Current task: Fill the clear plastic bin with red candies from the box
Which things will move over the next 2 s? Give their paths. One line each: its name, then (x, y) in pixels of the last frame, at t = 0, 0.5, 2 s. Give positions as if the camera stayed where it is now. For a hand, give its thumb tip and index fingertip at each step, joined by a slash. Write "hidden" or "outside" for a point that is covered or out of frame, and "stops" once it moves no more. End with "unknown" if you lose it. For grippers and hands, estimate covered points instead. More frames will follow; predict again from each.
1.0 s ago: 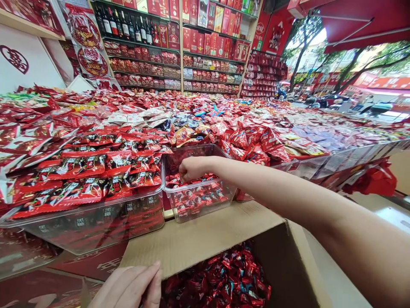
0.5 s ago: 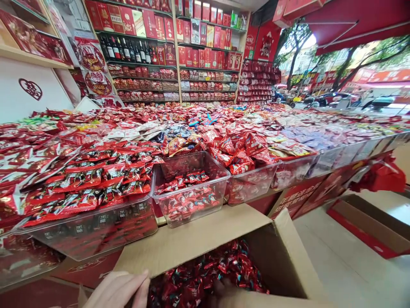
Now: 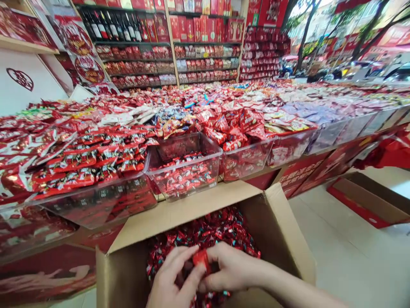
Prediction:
left hand: (201, 271)/(200, 254) (198, 255)/(196, 246) (154, 220)/(155, 211)
right hand: (204, 295)/(203, 291) (202, 273)/(207, 278) (198, 165)/(201, 166)

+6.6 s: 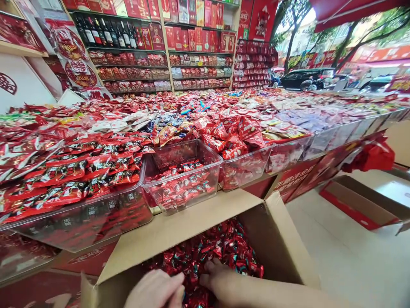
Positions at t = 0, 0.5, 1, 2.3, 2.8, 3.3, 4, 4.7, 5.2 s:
red wrapped candy with teal patch: hidden (209, 283) (217, 297) hidden hidden hidden hidden hidden hidden
red wrapped candy with pink patch: hidden hidden hidden hidden hidden hidden hidden (202, 275) (194, 162)
right hand: outside/(201, 286) (211, 281)/(211, 278) (219, 281)/(215, 288) (191, 182)/(198, 175) (190, 166)/(198, 170) (179, 168)/(191, 169) (219, 248)/(216, 239) (208, 283)/(209, 279) (202, 163)/(198, 164)

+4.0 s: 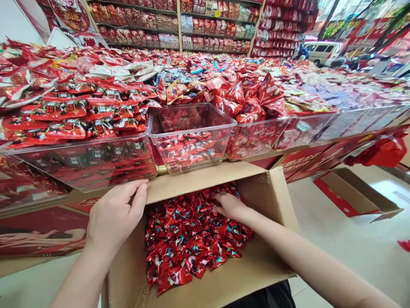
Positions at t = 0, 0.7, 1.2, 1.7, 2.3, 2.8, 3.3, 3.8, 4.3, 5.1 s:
red wrapped candy with pink patch: hidden (200, 220) (207, 106) hidden hidden hidden hidden hidden hidden hidden
left hand: (143, 188)/(146, 182) (198, 224)/(194, 218) (151, 184)/(150, 171) (162, 187)/(164, 181) (163, 189)/(165, 182) stops
right hand: (214, 208)/(212, 201) (206, 226)/(206, 224) (218, 107)/(211, 112) (197, 132)/(194, 131) (180, 154)/(185, 154) (179, 154)/(183, 154) (181, 157)/(186, 159) (180, 157)/(182, 157) (174, 146)/(175, 145) (174, 137)/(173, 139)

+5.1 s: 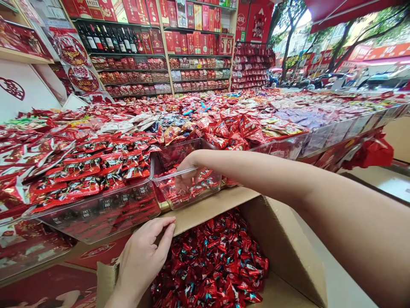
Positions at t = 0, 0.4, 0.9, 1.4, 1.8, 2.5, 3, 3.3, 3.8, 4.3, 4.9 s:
red wrapped candy with teal patch: hidden hidden hidden hidden hidden (206, 262) (218, 159) hidden hidden hidden hidden
left hand: (173, 229)/(174, 221) (173, 229)/(175, 221) (173, 227)/(174, 219) (174, 228)/(175, 220) (174, 240)/(174, 228) (208, 272)/(202, 249) (163, 264)/(161, 243) (150, 247)/(151, 233) stops
right hand: (176, 174)/(176, 176) (186, 174)/(184, 178) unknown

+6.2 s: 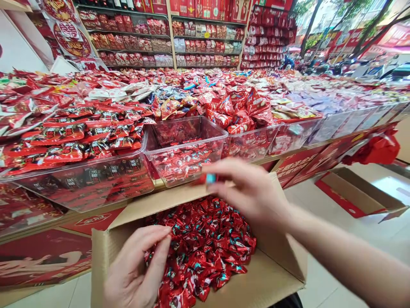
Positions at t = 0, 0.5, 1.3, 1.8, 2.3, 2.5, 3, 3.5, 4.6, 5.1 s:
left hand: (164, 245)/(168, 233) (138, 209)/(138, 202) stops
right hand: (208, 192)/(198, 177) (191, 156)/(188, 149) (188, 165)/(195, 163) (185, 165)/(194, 165) (188, 166)/(195, 166) (187, 166)/(196, 165) (188, 166)/(195, 165) (189, 167)/(196, 165) (183, 152)/(188, 150) (200, 284)/(194, 256)

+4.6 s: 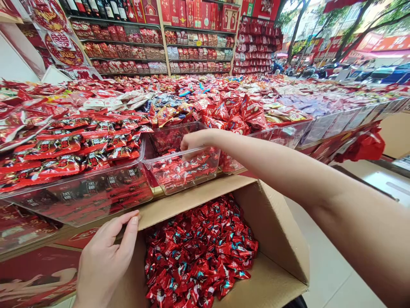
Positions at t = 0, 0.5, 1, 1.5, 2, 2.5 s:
red wrapped candy with teal patch: hidden hidden (197, 249) (197, 254) (184, 236) (191, 136)
left hand: (137, 223)/(137, 214) (137, 223)/(137, 215) (190, 256)/(186, 236) (194, 252)/(195, 251) unknown
right hand: (182, 159)/(187, 157) (205, 295)/(197, 266) (199, 266)/(208, 267) (196, 275)/(198, 258) (189, 256)/(185, 246) (197, 136)/(197, 137)

